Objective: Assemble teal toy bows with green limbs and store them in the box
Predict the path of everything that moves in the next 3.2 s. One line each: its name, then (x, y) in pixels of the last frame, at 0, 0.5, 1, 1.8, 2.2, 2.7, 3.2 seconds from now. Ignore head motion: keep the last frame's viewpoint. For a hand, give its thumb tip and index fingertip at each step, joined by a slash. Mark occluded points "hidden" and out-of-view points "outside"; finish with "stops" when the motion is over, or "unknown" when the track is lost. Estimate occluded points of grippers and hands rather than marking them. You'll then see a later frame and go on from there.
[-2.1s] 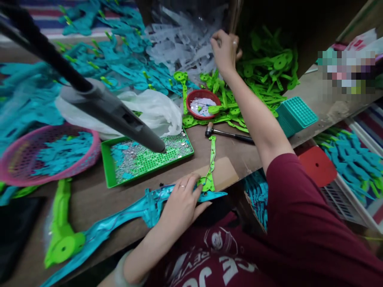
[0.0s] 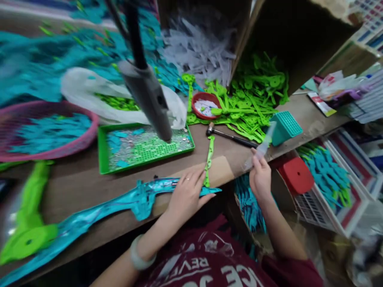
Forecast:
translucent plastic blade insert: (261, 148) (217, 156) (214, 157) (212, 163) (216, 159) stops
green limb cover with round hub: hidden hidden hidden hidden hidden (238, 75) (235, 144)
left hand: (214, 192)/(211, 172) (213, 192)/(206, 177) (213, 192)/(210, 178) (207, 191)/(210, 179) (206, 195)/(209, 180) (208, 190)/(210, 174) (229, 168)/(223, 175)
right hand: (249, 157)/(245, 155) (213, 164)/(215, 170) (208, 167)/(214, 172) (212, 154)/(212, 145) (214, 127)/(216, 131) (251, 97)/(250, 102) (263, 113)/(254, 114)

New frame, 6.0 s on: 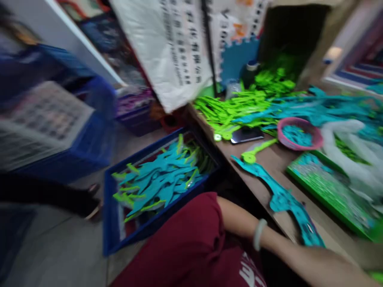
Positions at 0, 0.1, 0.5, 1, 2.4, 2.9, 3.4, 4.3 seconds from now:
green limb cover with round hub: hidden hidden outside (365, 265) (366, 261) (361, 259) (367, 267) (364, 267)

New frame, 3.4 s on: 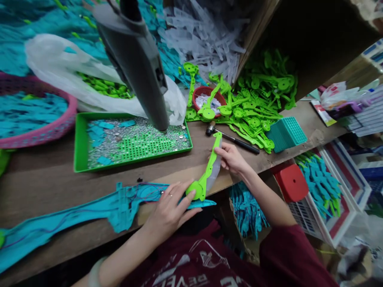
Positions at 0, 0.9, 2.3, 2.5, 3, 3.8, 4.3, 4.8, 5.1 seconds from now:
translucent plastic blade insert: (214, 171) (214, 169) (195, 177) stops
green limb cover with round hub: (208, 170) (209, 169) (196, 176) (193, 178) stops
gray electric screwdriver: (136, 68) (136, 68) (136, 68) (158, 70) (195, 71) (181, 111) (175, 110) (242, 115) (234, 119)
left hand: (197, 205)/(197, 194) (209, 180)/(207, 180) (178, 200)/(179, 189) (149, 164)/(150, 167) (164, 146)/(169, 136) (110, 198)/(140, 186) (177, 209)/(189, 192) (168, 216)/(183, 196) (169, 215)/(184, 197)
right hand: (212, 147)/(213, 152) (214, 143)/(211, 149) (205, 142)/(210, 130) (135, 116)/(139, 97) (139, 103)/(145, 86) (135, 127)/(144, 115) (132, 128)/(145, 116) (217, 120)/(222, 112) (208, 126)/(213, 119)

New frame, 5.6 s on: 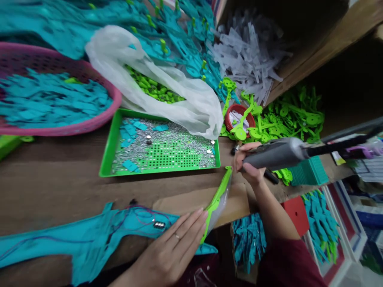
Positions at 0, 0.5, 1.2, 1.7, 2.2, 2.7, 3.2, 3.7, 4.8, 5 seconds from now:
gray electric screwdriver: (274, 155) (235, 131) (288, 202) (261, 196) (275, 136) (220, 125) hidden hidden (172, 42) (172, 42)
teal toy bow body: (99, 237) (99, 237) (99, 237) (99, 237) (99, 237) (99, 237) (99, 237) (99, 237) (93, 232) (83, 240)
left hand: (190, 244)/(206, 226) (189, 244)/(200, 224) (191, 236)/(199, 219) (193, 236)/(201, 219) (192, 234)/(200, 218) (192, 233)/(199, 219) (189, 232)/(201, 216) (190, 235)/(202, 217) (108, 257)/(112, 240) (107, 257)/(113, 244)
right hand: (245, 163)/(246, 149) (196, 144)/(200, 131) (250, 200)/(253, 176) (229, 198)/(233, 180) (212, 161)/(209, 139) (174, 140)/(186, 128) (251, 244)/(252, 204) (211, 278)/(208, 240) (136, 205)/(123, 205) (121, 225)/(108, 217)

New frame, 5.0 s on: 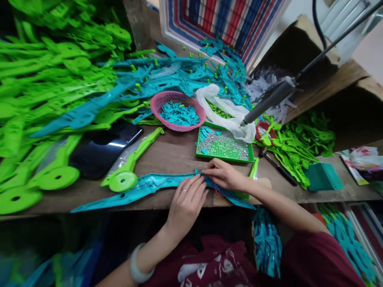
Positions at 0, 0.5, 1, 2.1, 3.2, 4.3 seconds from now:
teal toy bow body: (193, 181) (195, 180) (195, 180) (204, 179) stops
left hand: (204, 190)/(209, 184) (205, 190)/(207, 184) (205, 189)/(206, 184) (209, 181)/(209, 183) (210, 184)/(205, 187) (206, 181)/(211, 181)
right hand: (209, 177)/(200, 174) (208, 174)/(206, 177) (208, 175)/(207, 181) (222, 181)/(221, 182) (214, 180)/(214, 185) (222, 179)/(220, 183)

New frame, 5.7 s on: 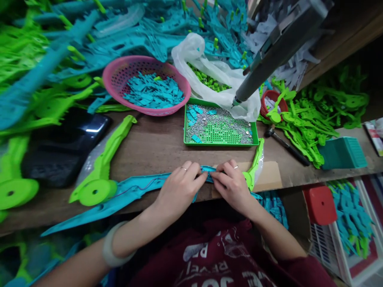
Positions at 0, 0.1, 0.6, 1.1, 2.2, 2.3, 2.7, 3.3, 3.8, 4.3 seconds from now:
left hand: (200, 176)/(204, 176) (199, 176)/(204, 176) (200, 176)/(203, 177) (199, 177)/(204, 176) (200, 177)/(205, 178) (200, 177)/(205, 178) (200, 177)/(204, 177) (199, 180)/(205, 175) (198, 186)/(202, 185) (196, 196)/(201, 189)
right hand: (213, 177)/(208, 177) (214, 177)/(208, 178) (213, 173)/(209, 173) (214, 171)/(212, 176) (213, 173)/(209, 179) (214, 174)/(209, 177) (213, 175)/(207, 179) (224, 177)/(220, 177) (203, 183)/(204, 183) (199, 177)/(199, 180)

